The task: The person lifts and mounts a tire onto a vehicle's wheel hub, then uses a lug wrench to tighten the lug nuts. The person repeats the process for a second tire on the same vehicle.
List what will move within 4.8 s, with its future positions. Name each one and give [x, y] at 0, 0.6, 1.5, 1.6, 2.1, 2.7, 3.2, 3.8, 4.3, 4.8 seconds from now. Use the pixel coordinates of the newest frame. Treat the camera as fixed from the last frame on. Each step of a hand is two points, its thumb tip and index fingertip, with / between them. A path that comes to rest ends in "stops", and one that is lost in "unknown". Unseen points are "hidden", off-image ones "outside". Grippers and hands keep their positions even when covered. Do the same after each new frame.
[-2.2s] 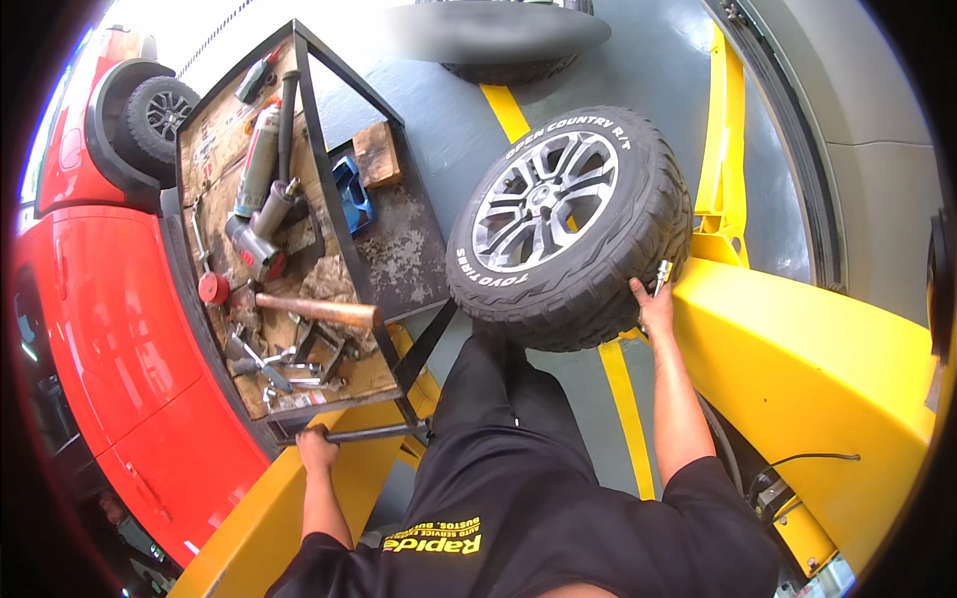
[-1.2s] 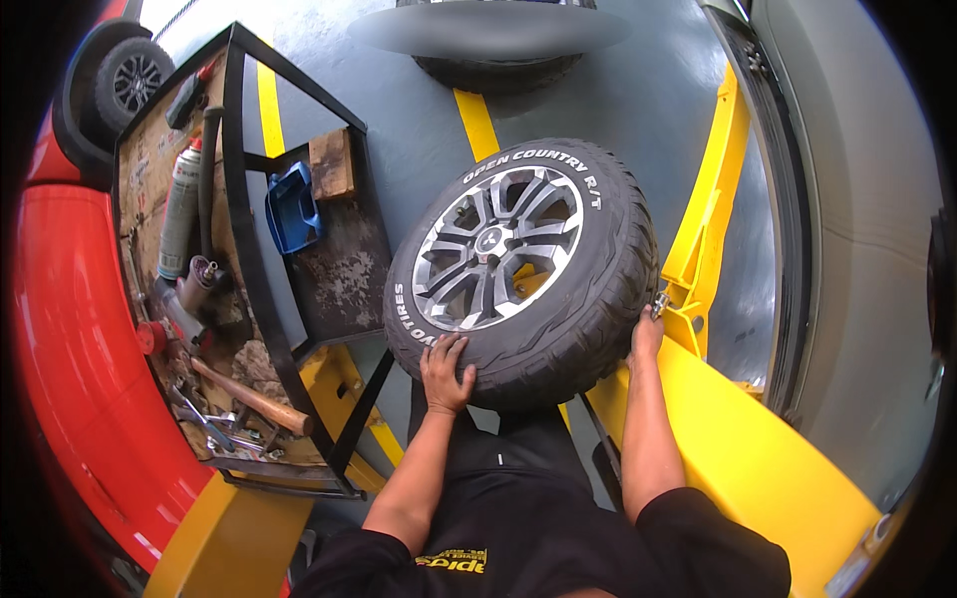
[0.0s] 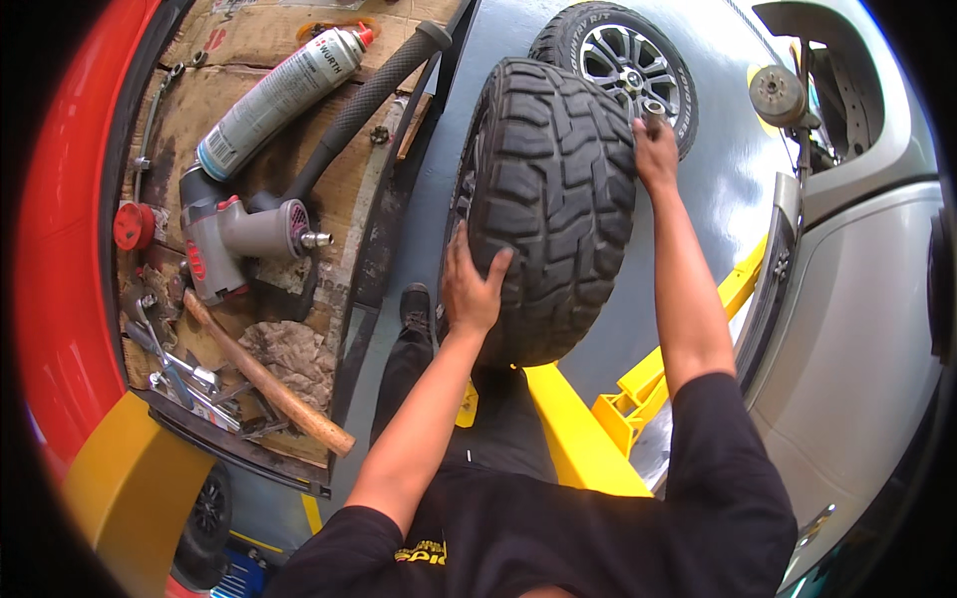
black off-road tire on alloy wheel: [541, 209] [555, 90] outside outside outside outside outside outside outside outside
chrome socket with extension bar: [652, 120] [609, 47] outside outside outside outside outside outside outside outside
left hand: [508, 254]/[459, 225] [549, 148]/[508, 95] outside outside outside outside outside outside outside outside
right hand: [636, 118]/[643, 123] [603, 48]/[609, 61] outside outside outside outside outside outside outside outside

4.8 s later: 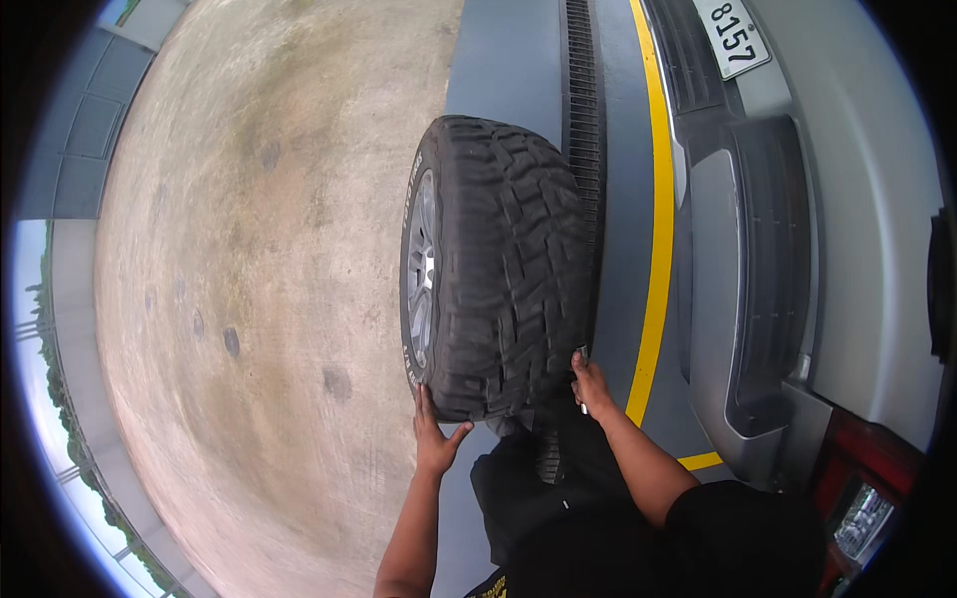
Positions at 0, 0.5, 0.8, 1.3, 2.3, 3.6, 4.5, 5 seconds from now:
black off-road tire on alloy wheel: [496, 269] [458, 53] outside outside outside outside outside [779, 1]
chrome socket with extension bar: [582, 374] [561, 98] [497, 83] [540, 5] outside outside [780, 20] [789, 38]
left hand: [474, 422]/[417, 385] [388, 98]/[376, 84] outside outside outside outside outside outside/[807, 6]
right hand: [575, 356]/[569, 374] [532, 70]/[549, 99] [472, 55]/[498, 70] outside outside outside [779, 9]/[779, 14] [791, 32]/[791, 37]

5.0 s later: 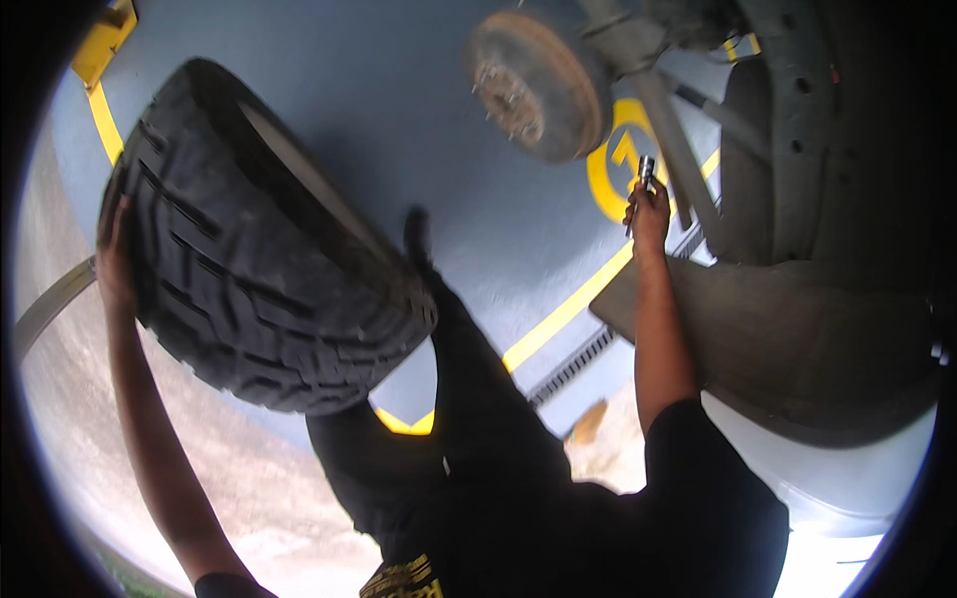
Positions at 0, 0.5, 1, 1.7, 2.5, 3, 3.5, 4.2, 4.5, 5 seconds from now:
black off-road tire on alloy wheel: [262, 247] [207, 261] [172, 262] [249, 224] [334, 257] [425, 209] [473, 169] [426, 152] [433, 184] [472, 144]
chrome socket with extension bar: [641, 187] [457, 265] [444, 251] [430, 215] hidden hidden hidden hidden hidden hidden
left hand: [119, 225]/[117, 195] [47, 231]/[49, 214] unknown
right hand: [630, 188]/[632, 182] [454, 263]/[459, 264] [442, 253]/[449, 255] [404, 283]/[412, 248] [469, 342]/[491, 306] [548, 305]/[562, 286] [590, 261]/[595, 252] [402, 251]/[418, 233] [418, 240]/[424, 231] [541, 257]/[525, 244]

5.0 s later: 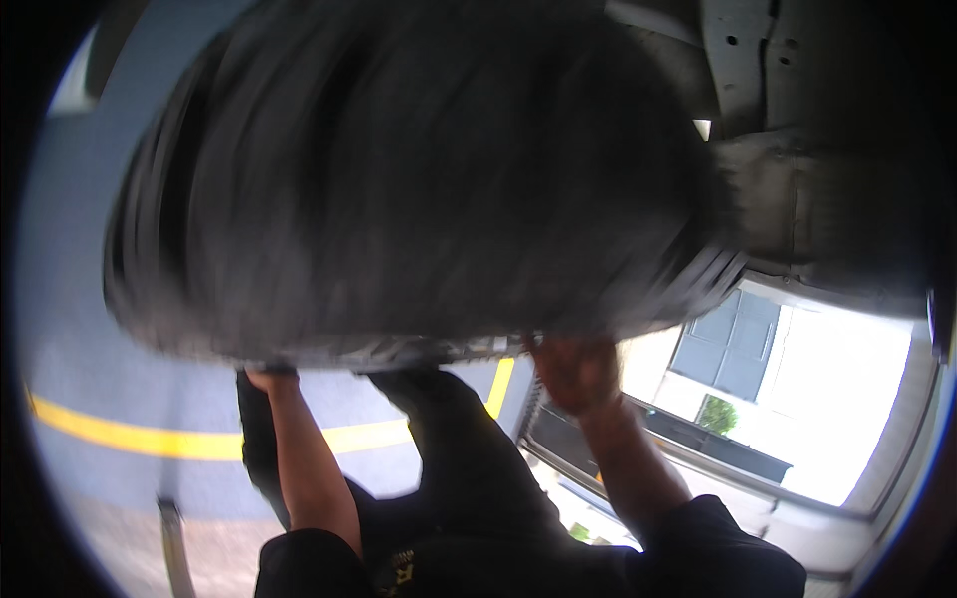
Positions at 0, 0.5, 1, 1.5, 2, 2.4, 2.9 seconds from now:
black off-road tire on alloy wheel: [426, 187] [459, 226] [447, 231] [425, 236] [419, 247] [436, 260] [446, 270]
left hand: [245, 350]/[255, 328] [227, 329]/[229, 293] [223, 338]/[223, 307] [220, 349]/[228, 320] [212, 346]/[216, 319] [201, 344]/[200, 322] [156, 345]/[151, 318]
right hand: [591, 300]/[572, 295] [662, 191]/[643, 184] [646, 198]/[625, 194] [649, 205]/[624, 196] [651, 211]/[625, 201] [654, 214]/[635, 202] [651, 222]/[630, 204]

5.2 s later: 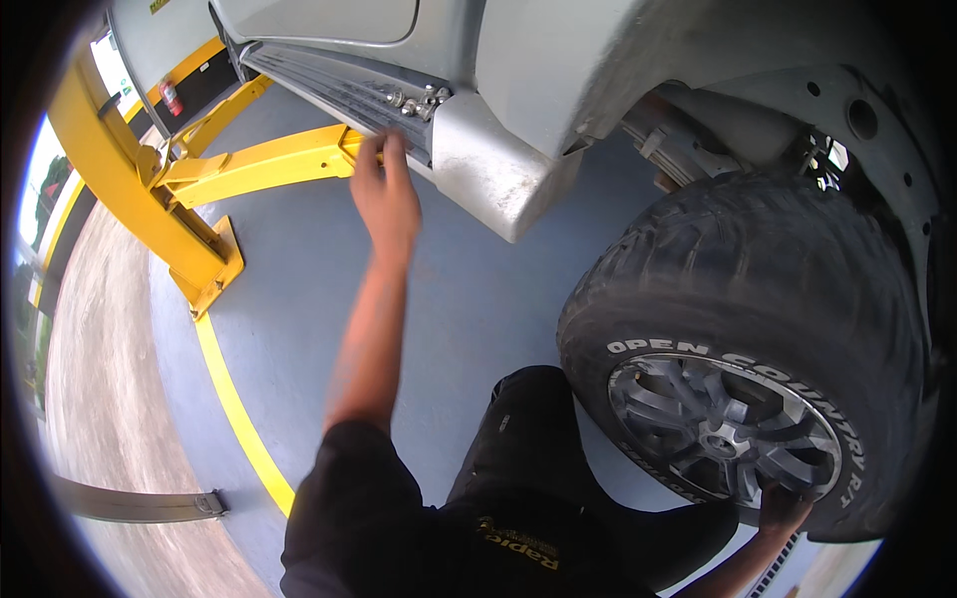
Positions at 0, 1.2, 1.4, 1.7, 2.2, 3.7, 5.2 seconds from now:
black off-road tire on alloy wheel: [740, 366] [694, 373] stops
chrome socket with extension bar: hidden [634, 499] [634, 499] [634, 499] [634, 499] [634, 499] [720, 529]
handful of chrome lug nuts: [417, 102] hidden hidden hidden hidden [638, 483] [712, 483]
left hand: [395, 151]/[399, 147] [348, 20]/[337, 13] [349, 22]/[340, 14] [306, 38]/[295, 35] [288, 49]/[273, 46] [652, 462]/[649, 470] [720, 488]/[709, 487]
right hand: [801, 476]/[797, 458] [759, 476]/[740, 464] [727, 507]/[705, 506] [668, 506]/[659, 505] [722, 506]/[722, 491] [721, 481]/[716, 470] [719, 550]/[722, 534]

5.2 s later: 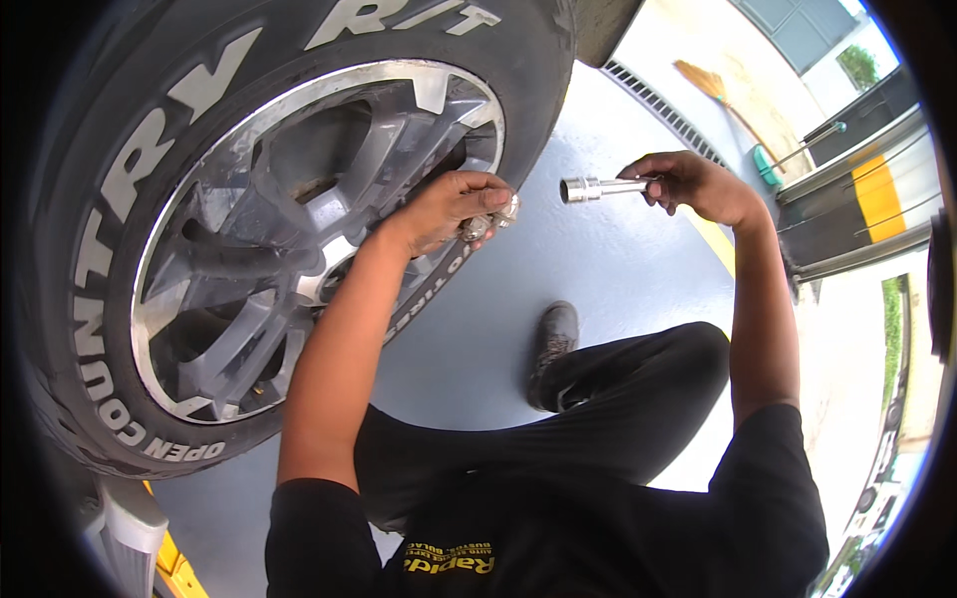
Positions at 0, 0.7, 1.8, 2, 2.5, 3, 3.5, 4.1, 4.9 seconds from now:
chrome socket with extension bar: [606, 188] [551, 250] [419, 307] [355, 309] [321, 300] [332, 291] [342, 297] [345, 296] [338, 280]
handful of chrome lug nuts: [487, 220] [450, 263] [446, 299] [461, 289] [435, 293] [448, 380] hidden hidden [354, 392]
single chrome lug nut: [508, 209] [501, 239] [363, 263] [303, 268] [277, 270] hidden hidden hidden hidden
left hand: [509, 197]/[512, 205] [515, 216]/[509, 222] [522, 251]/[517, 238] [520, 249]/[515, 236] [472, 256]/[479, 238] [465, 347]/[461, 347] [470, 328]/[465, 325] [212, 475]/[219, 451] [200, 474]/[199, 444]
right hand: [647, 196]/[620, 183] [595, 262]/[577, 256] [463, 347]/[447, 326] [380, 331]/[385, 311] [370, 300]/[381, 288] [360, 315]/[377, 288] [373, 330]/[385, 307] [373, 322]/[391, 299] [357, 265]/[366, 287]

